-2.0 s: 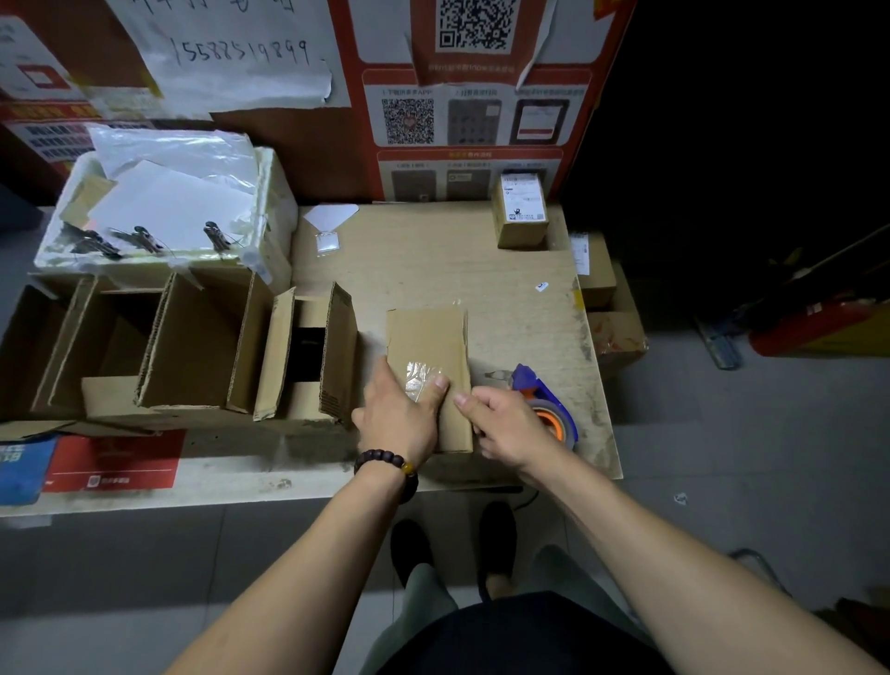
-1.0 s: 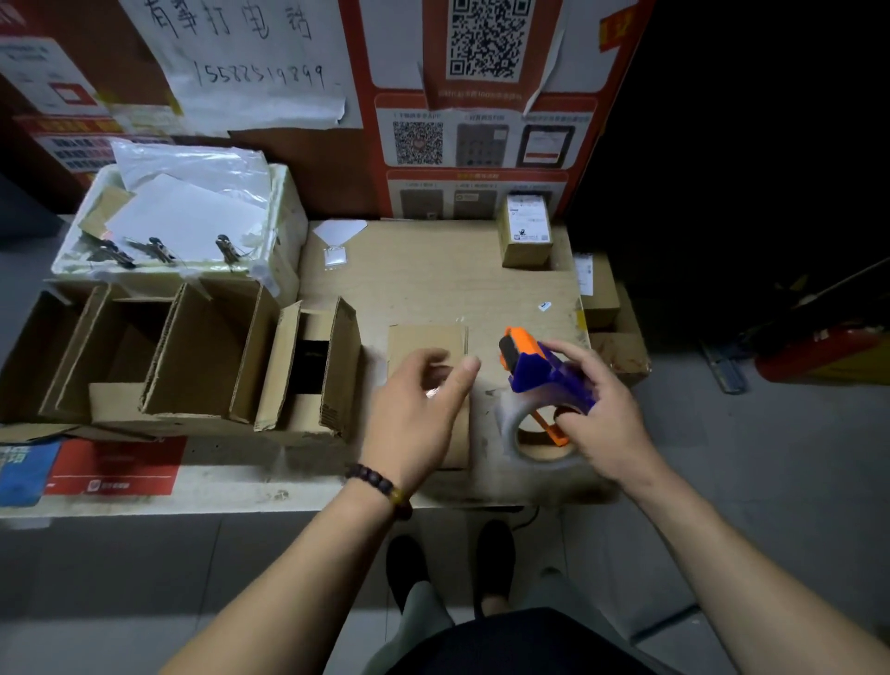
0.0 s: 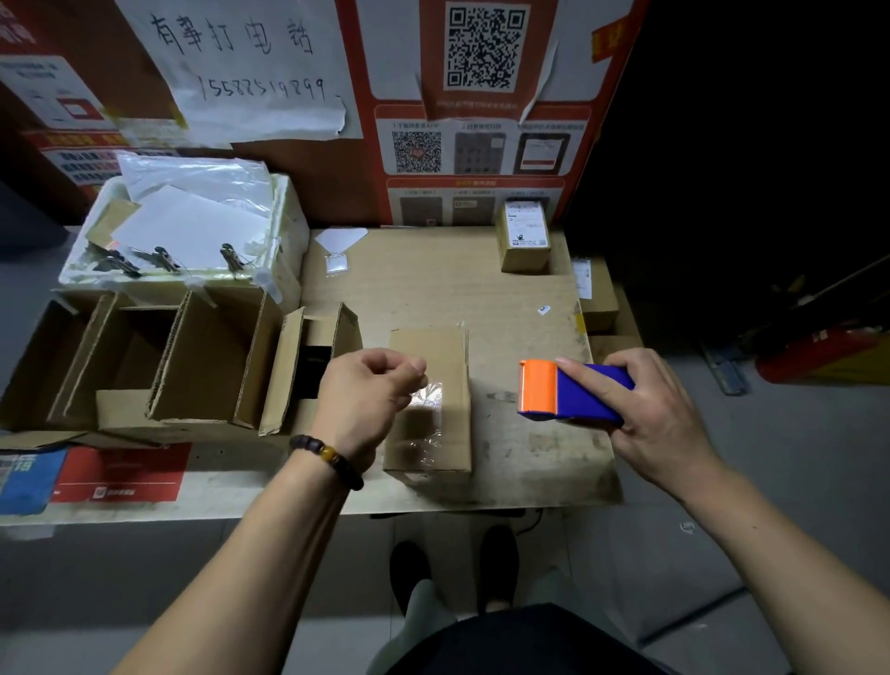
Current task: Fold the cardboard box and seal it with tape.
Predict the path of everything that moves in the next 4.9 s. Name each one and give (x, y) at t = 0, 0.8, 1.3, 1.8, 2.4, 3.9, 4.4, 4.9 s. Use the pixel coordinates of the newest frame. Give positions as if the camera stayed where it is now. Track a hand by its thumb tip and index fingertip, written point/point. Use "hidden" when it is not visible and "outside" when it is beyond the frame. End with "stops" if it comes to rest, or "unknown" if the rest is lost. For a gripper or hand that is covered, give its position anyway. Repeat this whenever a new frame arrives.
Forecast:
blue and orange tape dispenser: (570, 392) (547, 446) (547, 446) (547, 446) (547, 446) (533, 449) (545, 393) (536, 379)
left hand: (420, 363)/(420, 374) (477, 355)/(476, 367) (449, 368)/(435, 377) (452, 376)/(394, 363) (449, 369)/(395, 380) (437, 376)/(406, 385) (475, 344)/(482, 375) (449, 348)/(456, 373)
right hand: (600, 406)/(574, 344) (538, 391)/(528, 372) (478, 385)/(489, 389) (480, 385)/(485, 393) (468, 376)/(457, 385) (549, 452)/(561, 439) (563, 425)/(548, 345) (566, 401)/(542, 334)

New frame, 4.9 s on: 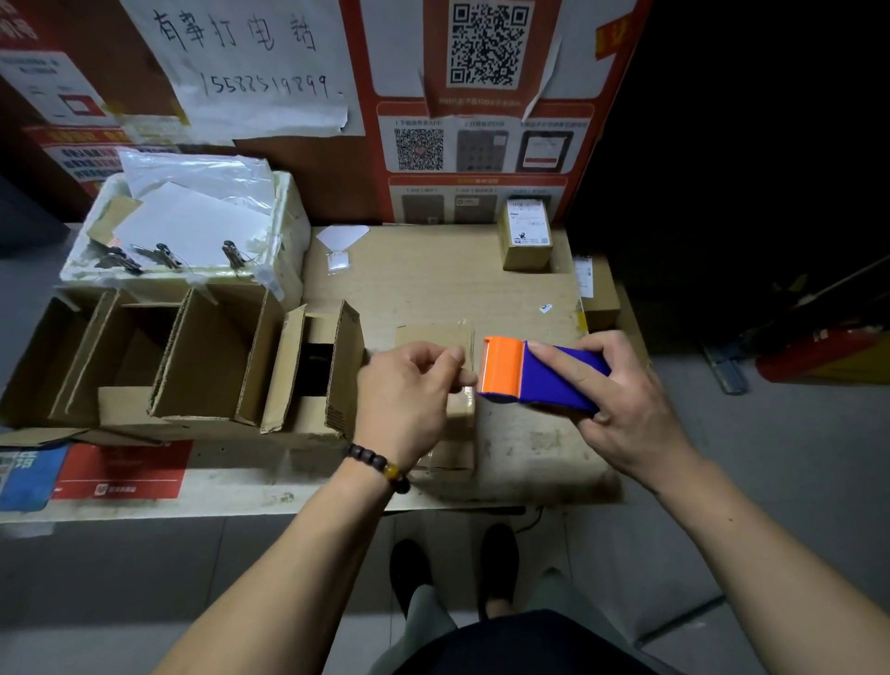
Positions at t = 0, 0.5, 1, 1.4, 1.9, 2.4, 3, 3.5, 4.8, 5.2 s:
plain brown cardboard box: (437, 394) (437, 394) (437, 394) (437, 394) (436, 392) (435, 392) (430, 369) (435, 368) stops
blue and orange tape dispenser: (542, 376) (547, 371) (521, 435) (531, 416) (531, 416) (531, 416) (531, 416) (531, 416) (535, 413) (545, 392)
left hand: (454, 345)/(461, 370) (486, 363)/(491, 389) (463, 339)/(466, 358) (453, 369)/(456, 390) (458, 393)/(442, 419) (451, 400)/(407, 391) (467, 374)/(406, 367) (460, 379)/(412, 365) (459, 370)/(422, 341) (480, 360)/(485, 387)
right hand: (571, 399)/(548, 331) (559, 396)/(545, 339) (522, 430)/(537, 413) (475, 391)/(477, 400) (484, 406)/(488, 421) (475, 408)/(474, 419) (470, 388)/(466, 395) (475, 377)/(468, 385) (536, 429)/(543, 367) (556, 429)/(545, 357)

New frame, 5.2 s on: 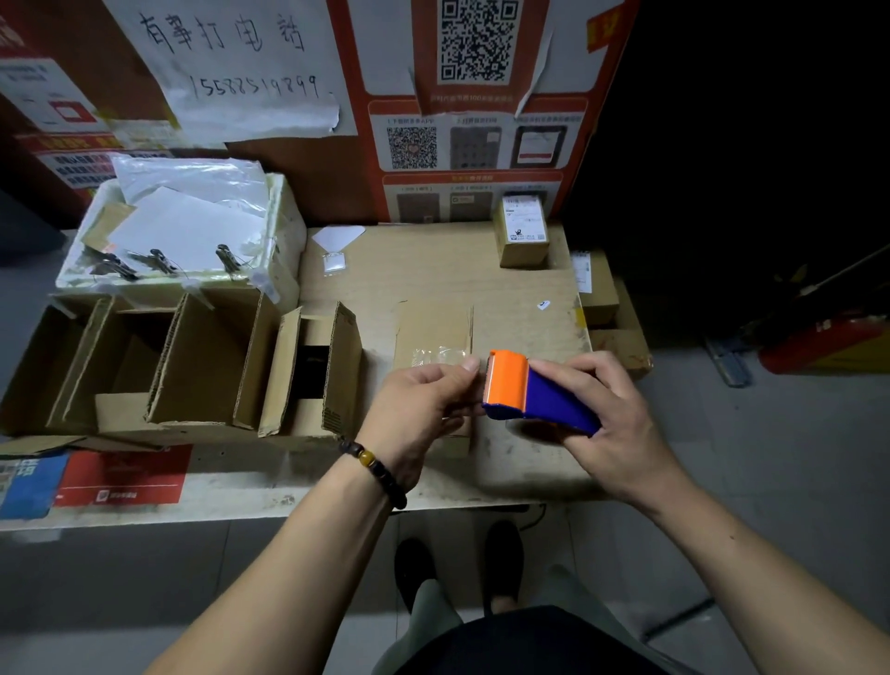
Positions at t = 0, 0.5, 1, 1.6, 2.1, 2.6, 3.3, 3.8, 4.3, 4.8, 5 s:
plain brown cardboard box: (434, 365) (434, 365) (434, 365) (434, 365) (433, 374) (431, 371) (422, 369) (428, 373) (427, 371) (423, 333) (449, 329)
blue and orange tape dispenser: (537, 392) (565, 396) (536, 437) stops
left hand: (473, 360)/(480, 387) (427, 338)/(428, 354) (465, 347)/(463, 364) (447, 380)/(444, 396) (448, 401)/(431, 420) (443, 398)/(395, 389) (421, 387)/(389, 396) (428, 394)/(404, 401) (428, 392)/(403, 397) (386, 366)/(370, 361) (377, 367)/(357, 342)
right hand: (552, 428)/(539, 356) (593, 410)/(576, 351) (543, 442)/(544, 402) (477, 410)/(488, 407) (482, 411)/(485, 417) (470, 409)/(468, 410) (461, 367)/(467, 377) (462, 371)/(469, 402) (451, 374)/(468, 408) (488, 376)/(486, 381) (522, 363)/(517, 364)

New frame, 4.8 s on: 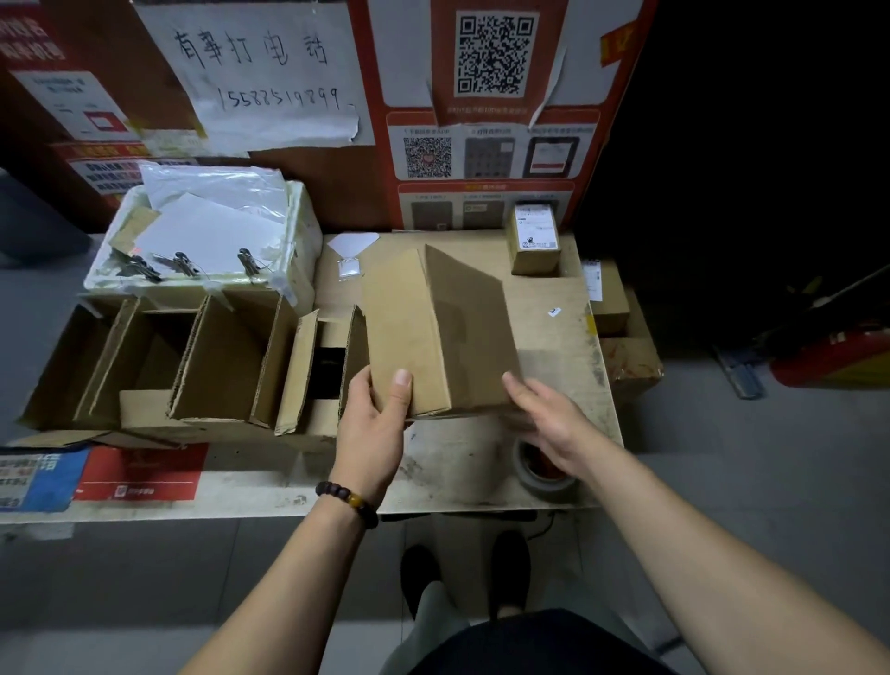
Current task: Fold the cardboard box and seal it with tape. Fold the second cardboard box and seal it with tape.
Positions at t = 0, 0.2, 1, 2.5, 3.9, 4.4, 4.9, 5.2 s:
plain brown cardboard box: (438, 334) (463, 331) (463, 337) (450, 211) stops
small cardboard box with torn surface: (323, 376) (323, 376) (323, 376) (323, 376) (452, 406) (419, 416) (428, 414) (431, 411)
left hand: (402, 366)/(386, 362) (393, 368)/(373, 343) (421, 401)/(406, 355) (437, 291)/(428, 276) (415, 408)/(387, 367) (450, 443)/(389, 402) (479, 438)/(399, 406) (478, 439)/(404, 405)
right hand: (500, 378)/(498, 383) (534, 366)/(529, 367) (507, 387)/(515, 379) (482, 301)/(491, 279) (503, 403)/(513, 377) (440, 402)/(450, 421) (461, 395)/(468, 408) (465, 379)/(473, 396)

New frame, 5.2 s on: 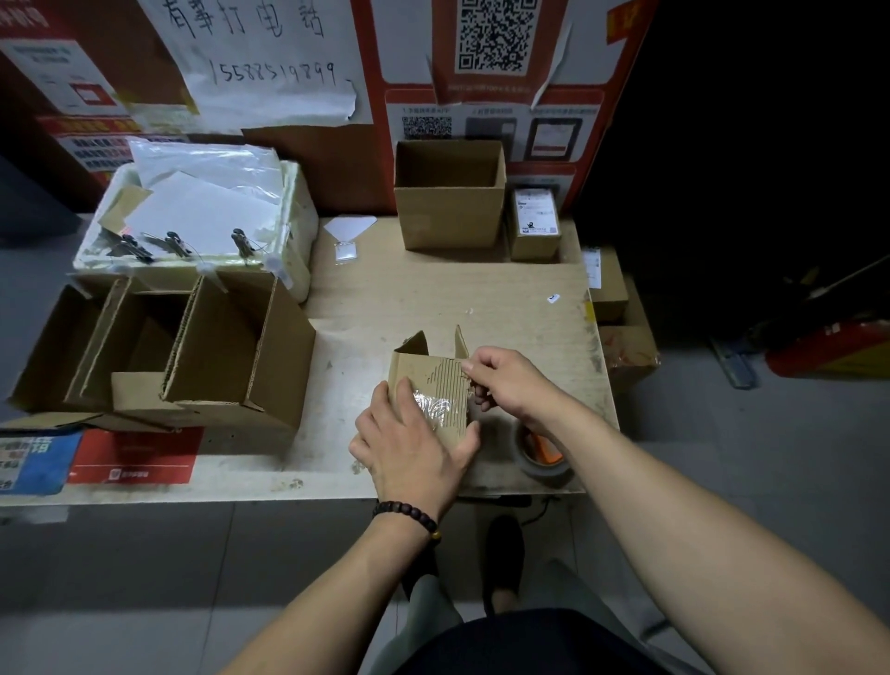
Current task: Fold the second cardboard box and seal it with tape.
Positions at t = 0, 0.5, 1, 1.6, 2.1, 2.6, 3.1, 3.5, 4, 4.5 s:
left hand: (477, 423)/(402, 388) (477, 420)/(402, 385) (476, 412)/(395, 383) (445, 363)/(444, 341) (442, 364)/(444, 344) (443, 366)/(441, 344) (424, 384)/(386, 351) (426, 375)/(390, 354) (427, 379)/(389, 353) (425, 374)/(382, 347)
right hand: (464, 364)/(472, 380) (457, 390)/(446, 399) (453, 389)/(442, 395) (455, 390)/(464, 402) (451, 389)/(460, 361) (450, 362)/(461, 376) (452, 368)/(457, 394) (444, 372)/(468, 397) (450, 385)/(474, 409) (466, 372)/(476, 407)

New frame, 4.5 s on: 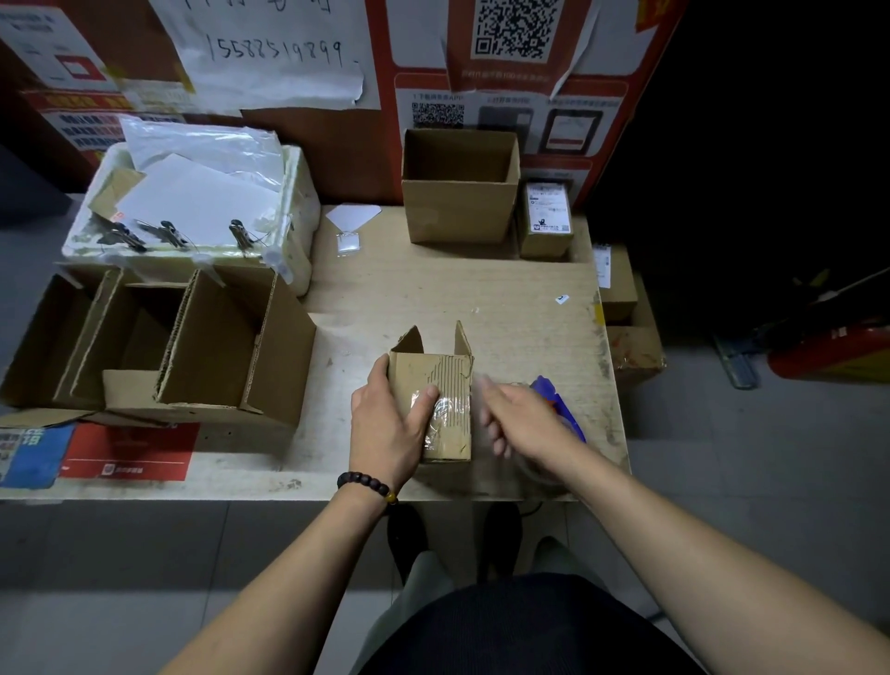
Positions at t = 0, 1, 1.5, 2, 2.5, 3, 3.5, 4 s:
blue and orange tape dispenser: (556, 422) (554, 379) (556, 381) (578, 388) (552, 428) (574, 410) stops
left hand: (431, 385)/(387, 353) (491, 335)/(496, 366) (461, 352)/(467, 367) (433, 335)/(437, 353) (491, 342)/(492, 357) (446, 343)/(446, 355) (444, 359)/(436, 372) (447, 361)/(437, 367)
right hand: (474, 383)/(483, 419) (566, 412)/(544, 330) (570, 399)/(552, 333) (595, 388)/(571, 339) (549, 416)/(553, 380) (482, 368)/(495, 368) (478, 363)/(493, 369) (476, 361)/(489, 366)

